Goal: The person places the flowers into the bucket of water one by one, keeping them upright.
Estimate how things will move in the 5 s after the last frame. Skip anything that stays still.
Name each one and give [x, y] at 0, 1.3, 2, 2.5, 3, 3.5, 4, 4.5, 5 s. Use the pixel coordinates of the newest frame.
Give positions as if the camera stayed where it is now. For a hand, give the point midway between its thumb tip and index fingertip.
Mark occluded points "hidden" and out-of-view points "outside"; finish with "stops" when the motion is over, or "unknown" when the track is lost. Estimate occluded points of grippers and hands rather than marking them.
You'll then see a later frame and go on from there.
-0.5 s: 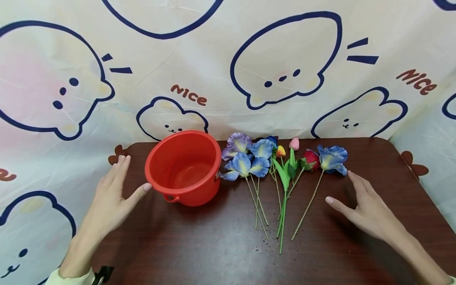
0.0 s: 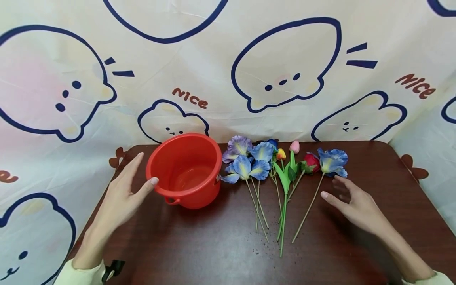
blue iris flower: [331, 164] [330, 163] [331, 157] [337, 138] [323, 124] [295, 109] [268, 90] [237, 72] [213, 59]
right hand: [325, 185] [313, 186] [316, 181] [320, 168] [308, 158] [283, 146] [260, 130] [232, 115] [209, 104]

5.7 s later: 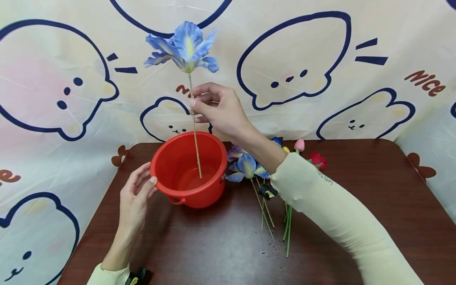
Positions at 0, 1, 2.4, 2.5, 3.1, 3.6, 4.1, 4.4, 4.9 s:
blue iris flower: [186, 52] [173, 93] [169, 112] [168, 114] [173, 121] stops
right hand: [187, 99] [175, 129] [173, 143] [173, 144] [180, 135] [223, 131] [250, 146] [253, 157] [250, 176]

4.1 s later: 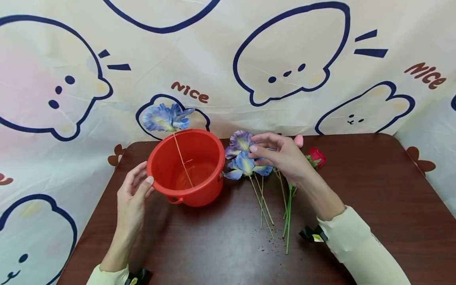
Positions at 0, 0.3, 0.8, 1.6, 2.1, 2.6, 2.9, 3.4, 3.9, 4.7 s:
blue iris flower: [246, 165] [246, 165] [246, 165] [244, 167] [246, 162] [252, 144] [249, 137] [238, 111] [219, 89] [184, 79]
right hand: [247, 144] [251, 154] [248, 174] [246, 183] [247, 180] [254, 164] [253, 157] [241, 135] [222, 116] [186, 107]

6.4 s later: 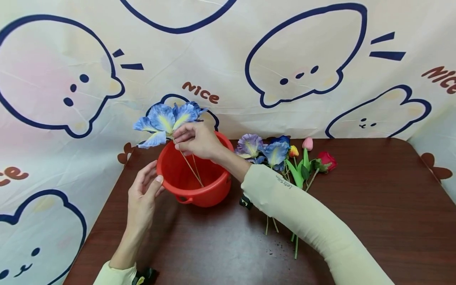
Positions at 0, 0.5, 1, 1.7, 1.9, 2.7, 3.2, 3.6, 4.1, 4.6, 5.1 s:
blue iris flower: [160, 123] [165, 128] [165, 132] stops
blue iris flower: [276, 153] [276, 153] [276, 153] [276, 153] [276, 153] [276, 153] [276, 153] [276, 153] [268, 153] [265, 154] [266, 147]
right hand: [169, 143] [172, 146] [176, 147] [204, 130] [218, 128] [265, 146] [270, 161] [271, 168] [265, 175] [259, 176] [260, 172]

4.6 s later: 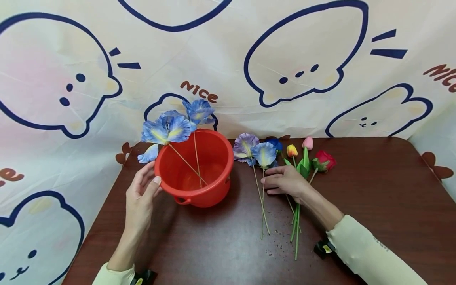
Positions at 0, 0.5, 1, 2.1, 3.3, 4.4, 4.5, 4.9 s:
blue iris flower: [264, 155] [266, 147] [275, 133] [270, 108] [232, 61] [187, 93] [183, 97] [169, 108]
right hand: [258, 176] [260, 172] [268, 159] [262, 138] [227, 101] [188, 125] [185, 128] [173, 136]

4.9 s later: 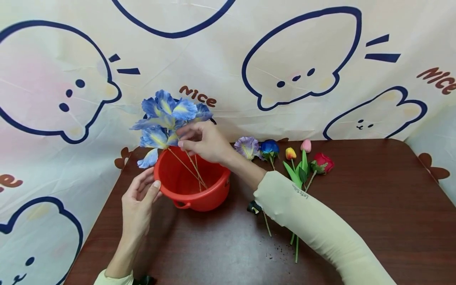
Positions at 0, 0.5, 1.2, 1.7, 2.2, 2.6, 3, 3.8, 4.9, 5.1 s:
blue iris flower: [168, 112] [160, 123] [147, 146] [149, 149] [147, 156] stops
right hand: [173, 140] [167, 149] [167, 163] [169, 166] [178, 152] [198, 137] [231, 136] [259, 155] [253, 168] [251, 170]

